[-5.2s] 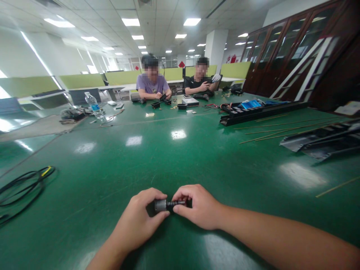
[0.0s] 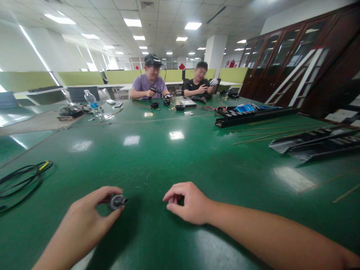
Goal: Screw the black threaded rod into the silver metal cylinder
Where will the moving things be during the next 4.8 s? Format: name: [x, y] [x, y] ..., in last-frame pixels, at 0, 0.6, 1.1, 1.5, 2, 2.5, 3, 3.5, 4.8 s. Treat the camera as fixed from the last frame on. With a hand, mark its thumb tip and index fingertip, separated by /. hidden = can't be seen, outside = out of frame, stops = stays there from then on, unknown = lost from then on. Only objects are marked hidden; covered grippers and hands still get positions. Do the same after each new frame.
silver metal cylinder with black threaded rod: [118, 202] [161, 196] [162, 198] [162, 197] [163, 198] [163, 199] [162, 198] stops
left hand: [122, 206]/[121, 195] [162, 201]/[165, 197] [163, 203]/[166, 195] [161, 201]/[162, 195] [162, 203]/[162, 198] [162, 203]/[163, 198] [161, 204]/[162, 197] stops
right hand: [169, 208]/[164, 205] [172, 203]/[166, 195] [171, 202]/[166, 197] [168, 201]/[164, 198] [168, 202]/[165, 199] stops

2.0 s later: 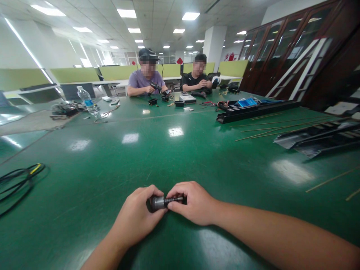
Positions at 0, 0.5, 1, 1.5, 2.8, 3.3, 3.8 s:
silver metal cylinder with black threaded rod: [164, 202] [164, 202] [164, 202] [163, 202] [161, 202] [159, 200] [157, 199]
left hand: [163, 207]/[163, 201] [163, 208]/[164, 201] [162, 208]/[163, 201] [160, 208]/[162, 200] [159, 207]/[161, 200] [157, 205]/[159, 199] [156, 206]/[157, 197]

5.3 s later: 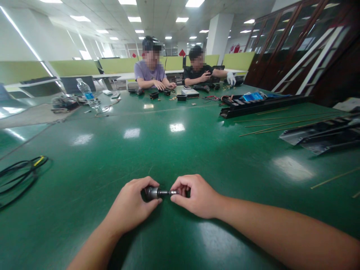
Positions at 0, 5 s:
silver metal cylinder with black threaded rod: [159, 194] [111, 206]
left hand: [157, 198]/[159, 190] [118, 213]/[112, 195]
right hand: [173, 199]/[173, 197] [172, 203]/[168, 191]

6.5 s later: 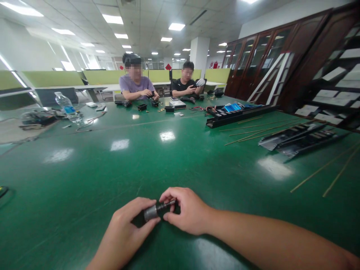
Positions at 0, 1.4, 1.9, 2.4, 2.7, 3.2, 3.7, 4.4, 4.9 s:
right hand: [167, 218]/[160, 206] [162, 218]/[160, 214] [164, 217]/[161, 214] [162, 218]/[162, 215] [163, 218]/[161, 215] [164, 217]/[162, 215] stops

